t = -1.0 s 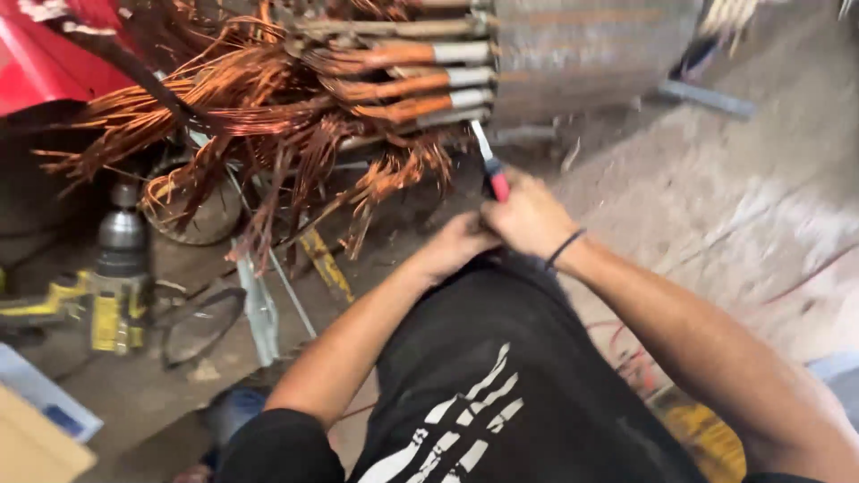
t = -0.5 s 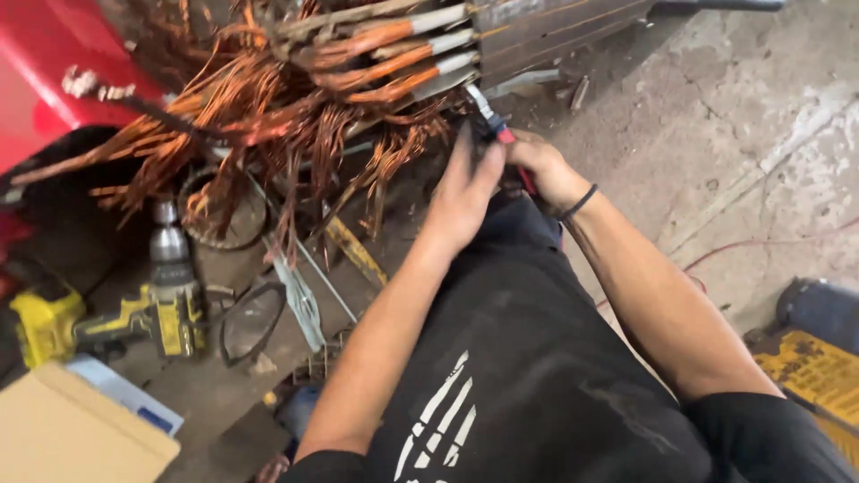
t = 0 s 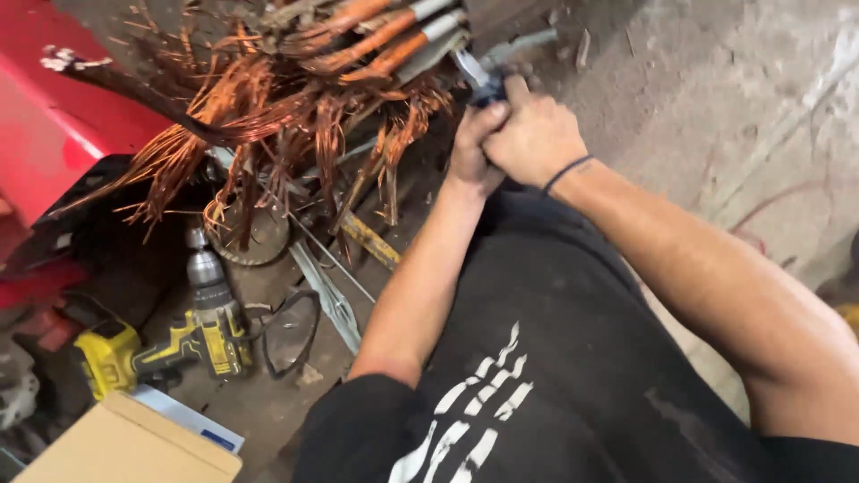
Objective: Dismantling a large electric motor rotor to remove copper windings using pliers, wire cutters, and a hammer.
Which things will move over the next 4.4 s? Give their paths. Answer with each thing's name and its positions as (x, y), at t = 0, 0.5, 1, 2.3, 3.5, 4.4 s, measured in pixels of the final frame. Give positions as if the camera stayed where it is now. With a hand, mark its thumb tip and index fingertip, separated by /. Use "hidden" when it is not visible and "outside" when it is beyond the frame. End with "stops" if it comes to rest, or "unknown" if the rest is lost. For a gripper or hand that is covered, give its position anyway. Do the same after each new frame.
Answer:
red and black pliers: (483, 87) (491, 105) (496, 121) (507, 99) (500, 164) (505, 156)
short frayed copper winding bundle: (403, 127) (403, 127) (403, 127) hidden (413, 116) (411, 108)
left hand: (506, 106)/(513, 72) (499, 106)/(518, 79) (498, 106)/(502, 108) (436, 63)/(420, 58) (420, 130)/(413, 129) (450, 124)/(441, 99)
right hand: (495, 124)/(504, 89) (518, 127)/(505, 104) (486, 103)/(468, 121) (518, 142)/(522, 126) (539, 187)/(503, 177) (539, 177)/(501, 172)

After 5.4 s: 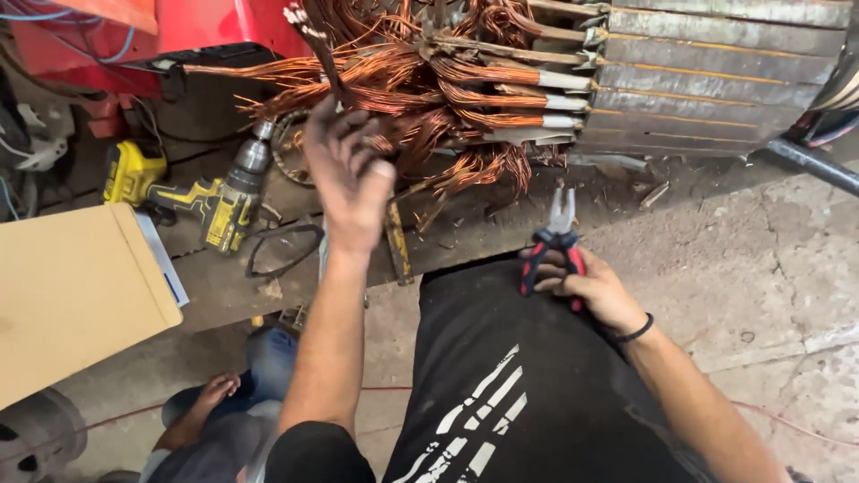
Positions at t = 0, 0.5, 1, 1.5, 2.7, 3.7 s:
red and black pliers: (556, 244) (539, 237) (589, 254) (620, 258) (780, 109) (786, 136)
long dark copper wire bundle: (326, 64) (319, 9) (314, 23) (307, 40) hidden hidden
left hand: (384, 152)/(333, 101) (360, 9)/outside unknown
right hand: (555, 290)/(533, 243) (540, 275)/(525, 246) (577, 282)/(571, 249) (632, 284)/(626, 274) (849, 118)/(854, 110) outside

